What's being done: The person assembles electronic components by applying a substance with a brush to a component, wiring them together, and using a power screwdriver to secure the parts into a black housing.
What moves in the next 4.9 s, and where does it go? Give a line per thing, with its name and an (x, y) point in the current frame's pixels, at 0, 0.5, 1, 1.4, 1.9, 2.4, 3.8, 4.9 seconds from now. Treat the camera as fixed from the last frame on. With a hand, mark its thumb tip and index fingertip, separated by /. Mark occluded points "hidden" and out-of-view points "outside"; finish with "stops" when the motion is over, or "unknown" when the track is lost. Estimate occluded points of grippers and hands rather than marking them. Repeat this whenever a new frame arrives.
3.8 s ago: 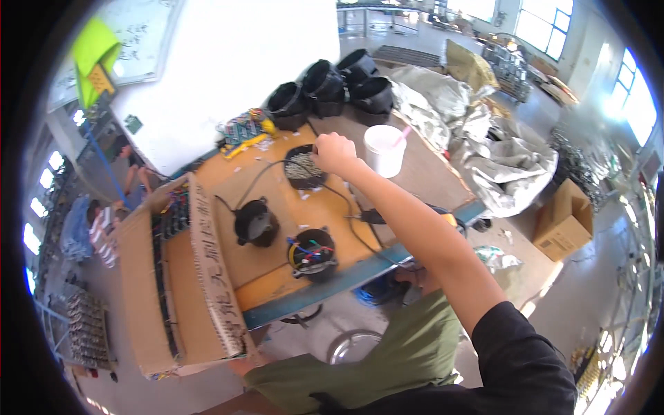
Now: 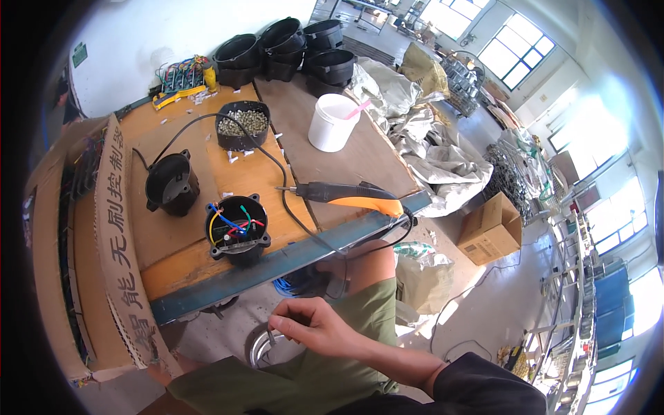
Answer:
black and orange power screwdriver: (348, 196) (348, 196) (348, 196) (348, 192) (401, 164) (470, 177) (357, 204) (208, 156)
right hand: (274, 321)/(273, 328) (291, 312)/(293, 320) (345, 211)/(330, 217) (348, 179)/(327, 198) (392, 164)/(369, 176) (468, 168)/(451, 138) (434, 209)/(402, 182) (228, 225)/(235, 185)

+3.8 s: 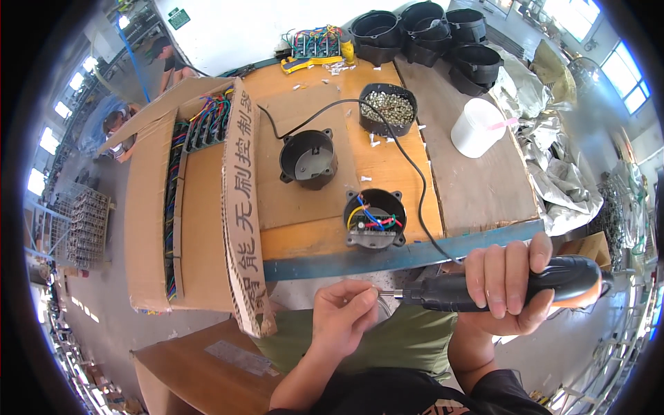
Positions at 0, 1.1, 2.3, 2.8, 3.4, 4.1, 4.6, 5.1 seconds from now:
black and orange power screwdriver: (508, 287) (388, 189) (409, 183) (389, 228) (523, 264) (519, 237) (515, 233) (519, 249)
black housing with colored wires: (375, 219) (374, 222) (360, 240) (372, 227) (386, 211) stops
left hand: (368, 290)/(373, 290) (381, 263)/(366, 209) (379, 247)/(367, 213) (386, 250)/(374, 213) (336, 276)/(332, 269) (389, 275)/(395, 275) (397, 279)/(396, 278) (395, 280)/(397, 284)
right hand: (552, 297)/(541, 260) (380, 236)/(395, 201) (349, 200)/(356, 184) (339, 232)/(340, 199) (525, 295)/(541, 259) (525, 278)/(532, 245) (537, 259)/(537, 233) (553, 261)/(550, 245)

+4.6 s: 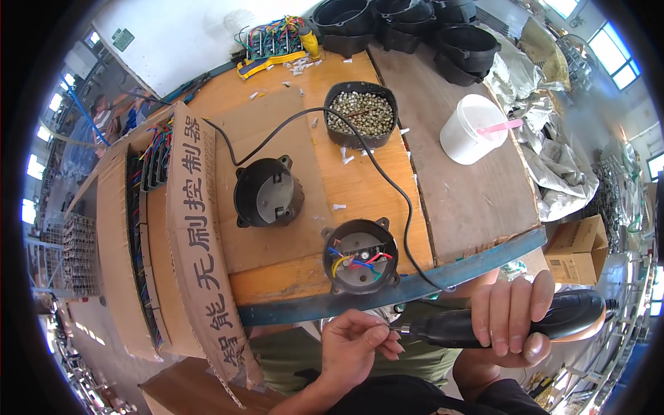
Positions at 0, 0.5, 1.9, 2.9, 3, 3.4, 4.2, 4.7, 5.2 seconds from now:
black and orange power screwdriver: (514, 323) (516, 333) (483, 253) (469, 226) (466, 227) (458, 217) outside outside outside
black housing with colored wires: (360, 257) (360, 257) (371, 249) (371, 248) (372, 248) (373, 248) (379, 356) (357, 370) (354, 373)
left hand: (378, 327)/(378, 323) (374, 337)/(378, 335) (377, 284)/(374, 239) (379, 279)/(372, 230) (379, 278)/(362, 218) (385, 272)/(337, 217) (399, 369)/(368, 319) (379, 372)/(323, 362) (376, 374)/(315, 369)
right hand: (534, 340)/(541, 305) (553, 343)/(553, 316) (413, 259)/(425, 221) (386, 235)/(398, 209) (385, 235)/(397, 209) (389, 227)/(399, 205) outside outside outside

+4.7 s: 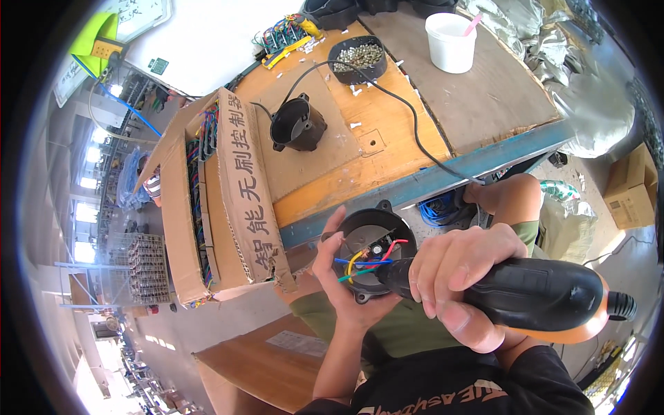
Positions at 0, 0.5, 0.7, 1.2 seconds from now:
black and orange power screwdriver: (514, 294) (499, 294) (492, 304) (478, 309)
left hand: (409, 273)/(335, 234) (407, 274)/(324, 237) (406, 275)/(323, 238) (402, 266)/(348, 226)
right hand: (436, 313)/(455, 277) (430, 314)/(447, 279) (424, 322)/(444, 293) (395, 320)/(400, 303)

